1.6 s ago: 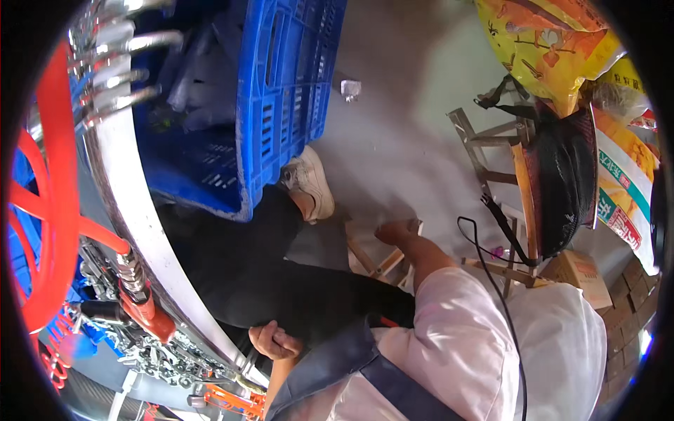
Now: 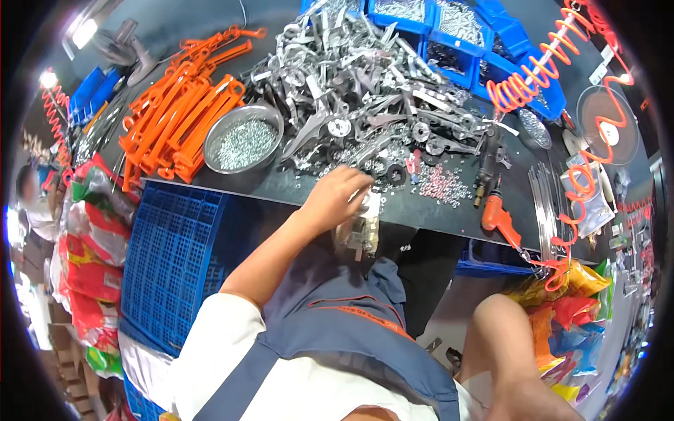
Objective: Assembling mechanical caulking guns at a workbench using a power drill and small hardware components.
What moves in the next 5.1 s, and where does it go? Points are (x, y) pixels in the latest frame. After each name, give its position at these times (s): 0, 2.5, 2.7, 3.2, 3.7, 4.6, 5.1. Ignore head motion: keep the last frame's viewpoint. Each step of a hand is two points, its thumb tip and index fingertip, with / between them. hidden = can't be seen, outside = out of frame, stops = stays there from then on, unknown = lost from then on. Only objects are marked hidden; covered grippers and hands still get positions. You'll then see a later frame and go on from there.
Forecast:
silver caulking gun handle with trigger: hidden hidden hidden (352, 92) (297, 100) (305, 221) (317, 239)
left hand: (362, 197)/(369, 185) (383, 137)/(382, 122) (374, 131)/(374, 120) (361, 81)/(361, 81) (296, 92)/(304, 84) (313, 222)/(303, 182) (316, 227)/(317, 212)

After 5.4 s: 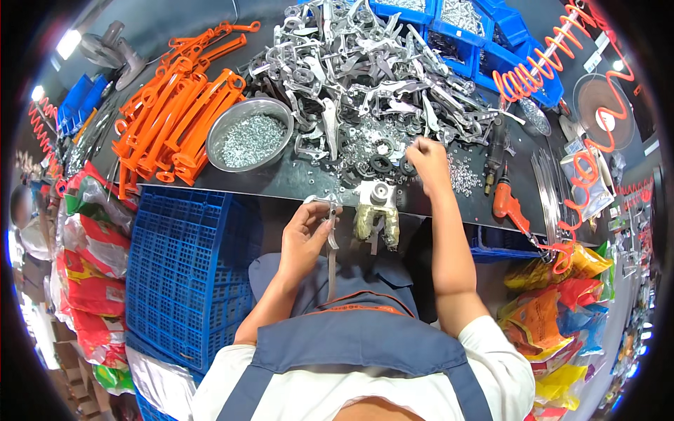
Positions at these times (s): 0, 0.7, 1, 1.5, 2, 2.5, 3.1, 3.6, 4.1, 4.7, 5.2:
silver caulking gun handle with trigger: (332, 232) (336, 217) (332, 230) (332, 243) (339, 236) (340, 236) (349, 247) (281, 213) (300, 222) (375, 211) (363, 212)
left hand: (334, 222)/(332, 207) (338, 222)/(333, 212) (332, 214)/(329, 208) (332, 226)/(331, 218) (339, 214)/(337, 209) (341, 215)/(338, 211) (354, 229)/(352, 216) (273, 209)/(283, 178) (290, 218)/(297, 184) (360, 212)/(373, 184) (346, 206)/(367, 181)
right hand: (400, 156)/(406, 161) (369, 216)/(372, 211) (428, 168)/(435, 163) (434, 160)/(435, 156) (450, 152)/(453, 149) (377, 228)/(386, 222) (362, 257)/(365, 250) (529, 219)/(533, 213) (555, 228)/(557, 224) (544, 208)/(554, 214) (534, 206)/(547, 201)

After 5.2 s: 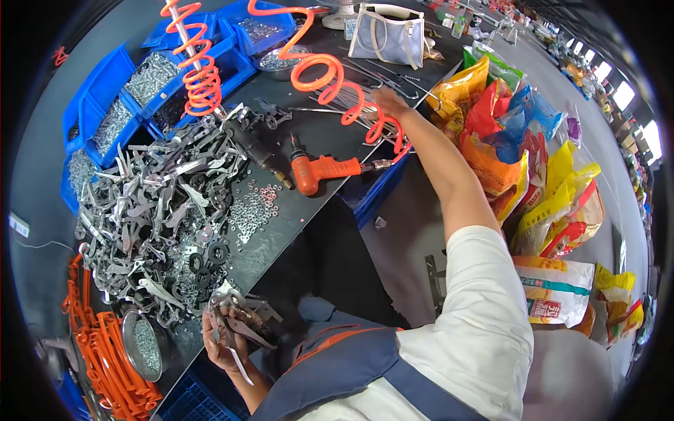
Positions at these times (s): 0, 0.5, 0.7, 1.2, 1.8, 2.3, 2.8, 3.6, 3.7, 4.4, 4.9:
silver caulking gun handle with trigger: (226, 326) (226, 323) (226, 325) (230, 325) (228, 324) (230, 321) (230, 325) (206, 351) (206, 353) (213, 325) (240, 367)
bundle of steel plunger rods: (353, 102) (362, 108) (357, 118) (346, 127) (339, 122) (345, 131) stops
hooked steel plunger rod: hidden hidden hidden hidden hidden (392, 184) (392, 184) (234, 333) (229, 336) (232, 325) (237, 341)
left hand: (210, 341)/(208, 303) (205, 338)/(204, 302) (205, 339)/(202, 303) (215, 340)/(215, 300) (215, 335)/(214, 301) (218, 335)/(219, 301) (216, 338)/(216, 305) (207, 353)/(188, 346) (209, 354)/(189, 348) (239, 362)/(217, 352) (242, 411)/(210, 360)
right hand: (368, 117)/(376, 97) (366, 130)/(383, 109) (365, 150)/(373, 131) (373, 156)/(377, 145) (358, 145)/(365, 135) (414, 188)/(426, 172) (399, 213)/(404, 214) (292, 317)/(260, 323) (289, 317)/(254, 326) (236, 331)/(232, 322) (255, 344)/(248, 331)

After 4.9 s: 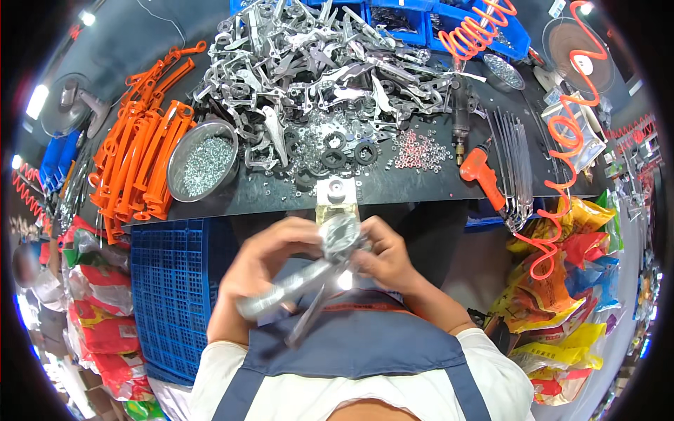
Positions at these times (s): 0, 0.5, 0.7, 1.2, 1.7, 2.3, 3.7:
silver caulking gun handle with trigger: (324, 261) (272, 235) (258, 250) (300, 246) (300, 234) (293, 231) hidden
hooked steel plunger rod: (345, 236) (337, 255) (334, 263) (359, 258) (364, 250) (360, 243) hidden
left hand: (293, 306)/(308, 231) (268, 235)/(281, 203) (266, 260)/(289, 221) (313, 253)/(328, 216) (314, 242)/(328, 221) (308, 241)/(317, 214) (377, 125)/(374, 111)
right hand: (352, 251)/(353, 235) (371, 162)/(367, 152) (381, 143)/(377, 135) (334, 169)/(335, 148) (373, 150)/(370, 137) (509, 74)/(505, 69) (493, 27)/(495, 26)

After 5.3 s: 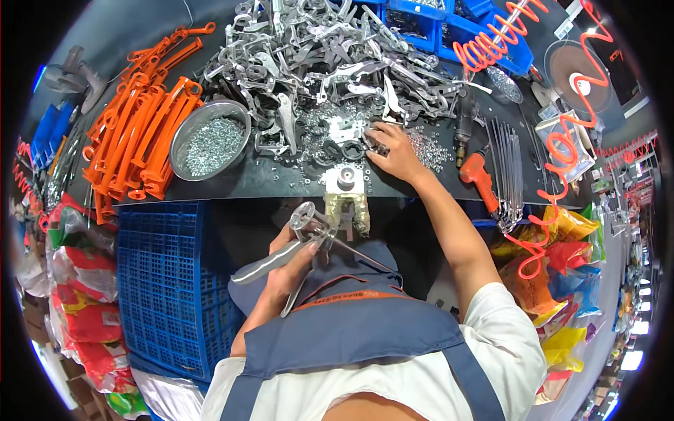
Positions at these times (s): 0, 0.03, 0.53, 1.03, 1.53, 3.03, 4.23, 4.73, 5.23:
silver caulking gun handle with trigger: (298, 242) (300, 242) (307, 217) (341, 216) (347, 229) (355, 241) (341, 268) (346, 245) (346, 245)
hooked steel plunger rod: (358, 252) (360, 253) (372, 243) (384, 239) (391, 250) (388, 256) hidden hidden hidden
black ring spacer: hidden hidden hidden hidden hidden hidden (349, 142) (347, 212) (346, 219)
left hand: (317, 247)/(319, 224) (320, 247)/(322, 222) (327, 229)/(337, 202) (364, 221)/(365, 197) (367, 236)/(369, 227) (371, 246)/(365, 215) (355, 239)/(361, 223) (330, 250)/(336, 230) (340, 228)/(340, 219)
right hand: (371, 153)/(369, 134) (372, 154)/(370, 135) (383, 172)/(389, 169) (402, 196)/(402, 186) (392, 217)/(391, 202) (376, 221)/(365, 204) (358, 152)/(355, 143) (355, 192)/(353, 193) (357, 208)/(361, 205)

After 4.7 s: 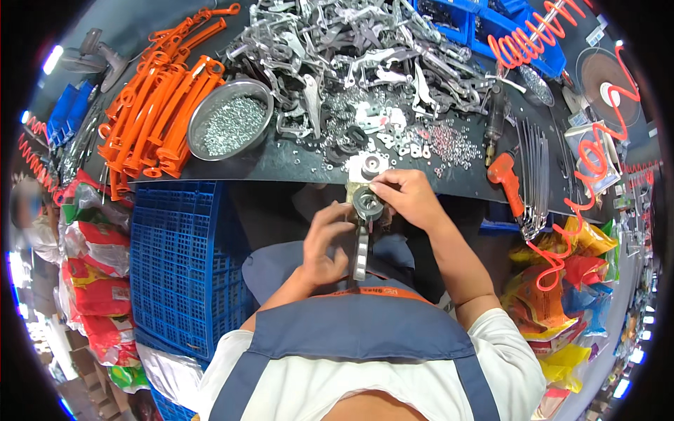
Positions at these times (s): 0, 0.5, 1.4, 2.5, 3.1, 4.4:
silver caulking gun handle with trigger: (364, 232) (364, 232) (364, 232) (364, 232) (364, 250) (363, 247)
orange caulking gun frame: hidden hidden (182, 113) (397, 103) (367, 157) (364, 150)
left hand: (346, 240)/(355, 221) (359, 219)/(360, 210) (186, 131)/(180, 122) (363, 180)/(350, 148) (374, 226)/(365, 187) (372, 220)/(359, 184)
right hand: (377, 182)/(375, 183) (378, 199)/(382, 196) (422, 198)/(422, 191) (408, 94)/(379, 110) (394, 159)/(387, 150) (412, 150)/(411, 158)

